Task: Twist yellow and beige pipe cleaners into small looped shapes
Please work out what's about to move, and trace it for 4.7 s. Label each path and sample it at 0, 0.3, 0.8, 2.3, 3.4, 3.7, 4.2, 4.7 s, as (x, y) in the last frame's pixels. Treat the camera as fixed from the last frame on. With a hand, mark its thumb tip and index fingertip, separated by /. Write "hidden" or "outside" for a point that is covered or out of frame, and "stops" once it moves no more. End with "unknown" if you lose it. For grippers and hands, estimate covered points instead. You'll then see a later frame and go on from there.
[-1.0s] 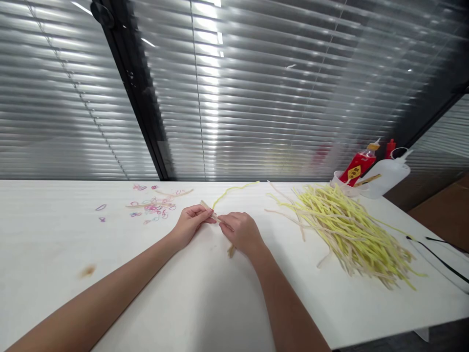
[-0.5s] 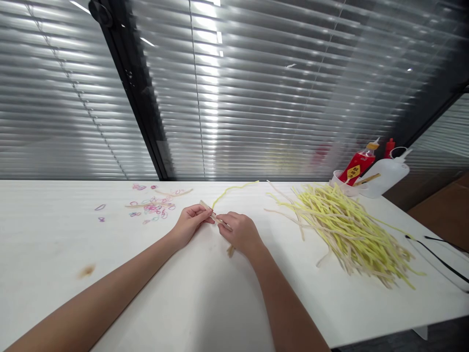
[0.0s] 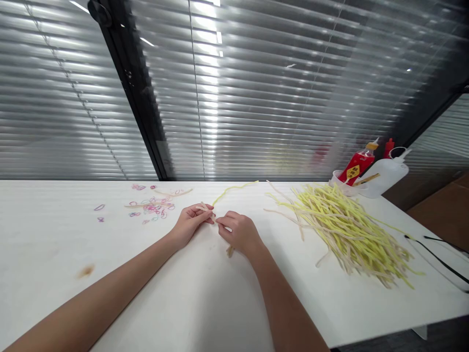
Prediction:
left hand: (213, 212)/(211, 218) (211, 213)/(211, 214) (209, 208)/(210, 204) (207, 207)/(210, 209) (208, 213)/(206, 214) (208, 210)/(208, 211) (210, 213)/(210, 215) (212, 215)/(211, 216)
right hand: (223, 224)/(216, 224) (224, 224)/(216, 224) (229, 219)/(223, 219) (223, 223)/(218, 222) (225, 225)/(219, 224) (225, 222)/(227, 221) (222, 227)/(223, 221) (224, 219)/(223, 216)

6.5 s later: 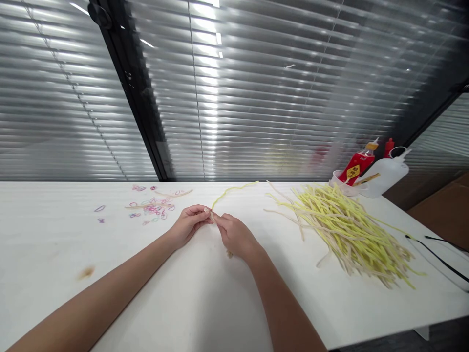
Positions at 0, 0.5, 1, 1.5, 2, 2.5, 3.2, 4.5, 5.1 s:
right hand: (220, 224)/(209, 215) (214, 224)/(216, 209) (217, 223)/(218, 229) (215, 225)/(217, 231) (216, 225)/(216, 228) (222, 217)/(220, 214) (224, 211)/(226, 215) stops

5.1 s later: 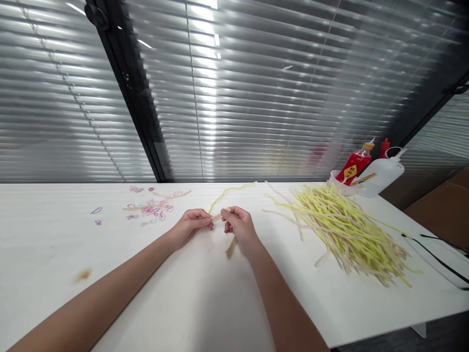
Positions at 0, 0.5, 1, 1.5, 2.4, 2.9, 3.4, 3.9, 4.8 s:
beige pipe cleaner: (218, 217) (217, 218) (220, 217) (220, 218) (221, 217) (220, 221) (226, 220) (245, 205) (225, 218)
folded beige pipe cleaner: (232, 248) (232, 248) (232, 248) (232, 248) (232, 248) (232, 248) (232, 248) (232, 245) (218, 219)
left hand: (212, 221)/(211, 221) (214, 222)/(214, 224) (215, 223)/(217, 224) (218, 227)/(221, 228) (217, 228)/(216, 239) (217, 227)/(217, 238) (219, 231)/(224, 232) (226, 264)/(236, 252) (217, 229)/(219, 221)
right hand: (223, 209)/(224, 215) (220, 212)/(220, 221) (218, 217)/(217, 220) (217, 219)/(217, 226) (215, 219)/(222, 230) (217, 219)/(218, 225) (230, 208)/(235, 220) (252, 198)/(253, 203) (226, 207)/(228, 217)

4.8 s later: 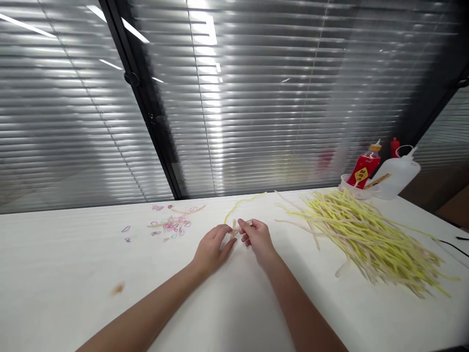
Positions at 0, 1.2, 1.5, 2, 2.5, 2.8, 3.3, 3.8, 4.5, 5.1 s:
left hand: (233, 241)/(234, 232) (229, 236)/(227, 234) (230, 241)/(231, 236) (230, 238)/(229, 234) (230, 238)/(224, 230) (232, 236)/(226, 231) (230, 237)/(219, 235) (232, 235)/(222, 235) (237, 243)/(242, 234) (235, 240)/(238, 235)
right hand: (240, 219)/(242, 228) (235, 225)/(237, 230) (234, 228)/(236, 232) (230, 234)/(229, 231) (233, 233)/(231, 234) (235, 231)/(233, 233) (230, 235)/(229, 237) (234, 234)/(234, 238) (241, 230)/(244, 237) (246, 232)/(245, 237)

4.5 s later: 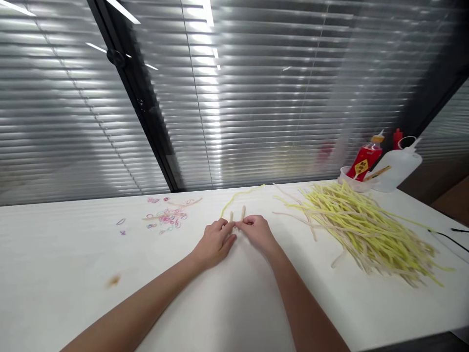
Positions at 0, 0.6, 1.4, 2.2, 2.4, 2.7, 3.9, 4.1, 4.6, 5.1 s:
beige pipe cleaner: (243, 215) (236, 227) (232, 223) (229, 225) (227, 228) (227, 228) (229, 228) (230, 230) (234, 222) (233, 219)
folded beige pipe cleaner: (232, 218) (232, 220) (231, 225) (229, 227) (226, 231) (226, 230) (228, 231) (229, 232) (231, 227) (232, 226)
left hand: (234, 235)/(239, 227) (231, 233)/(235, 227) (229, 229)/(233, 230) (226, 224)/(229, 229) (223, 225)/(226, 231) (223, 223)/(225, 232) (226, 228)/(231, 226) (226, 228)/(231, 231) (223, 222)/(226, 225) (228, 227)/(229, 216)
right hand: (238, 223)/(241, 230) (243, 224)/(242, 229) (237, 224)/(234, 228) (238, 224)/(232, 226) (238, 226)/(234, 229) (237, 225)/(234, 229) (235, 227)/(234, 235) (235, 229)/(233, 238) (243, 219)/(240, 218) (242, 217)/(240, 224)

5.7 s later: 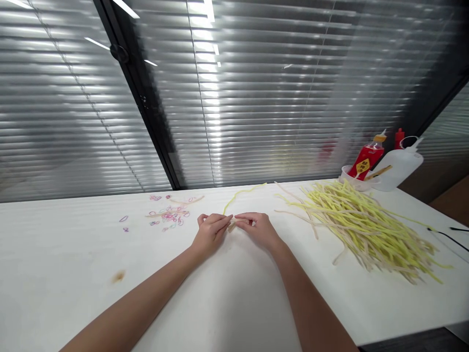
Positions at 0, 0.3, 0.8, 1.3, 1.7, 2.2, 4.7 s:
left hand: (226, 223)/(234, 219) (230, 225)/(237, 222) (229, 223)/(229, 221) (234, 223)/(233, 222) (229, 222)/(233, 225) (228, 223)/(233, 227) (70, 242)/(49, 230)
right hand: (238, 221)/(235, 218) (237, 222)/(233, 223) (237, 219)/(233, 222) (239, 216)/(235, 218) (239, 217)/(235, 220) (241, 220)/(235, 225) (252, 225)/(249, 219)

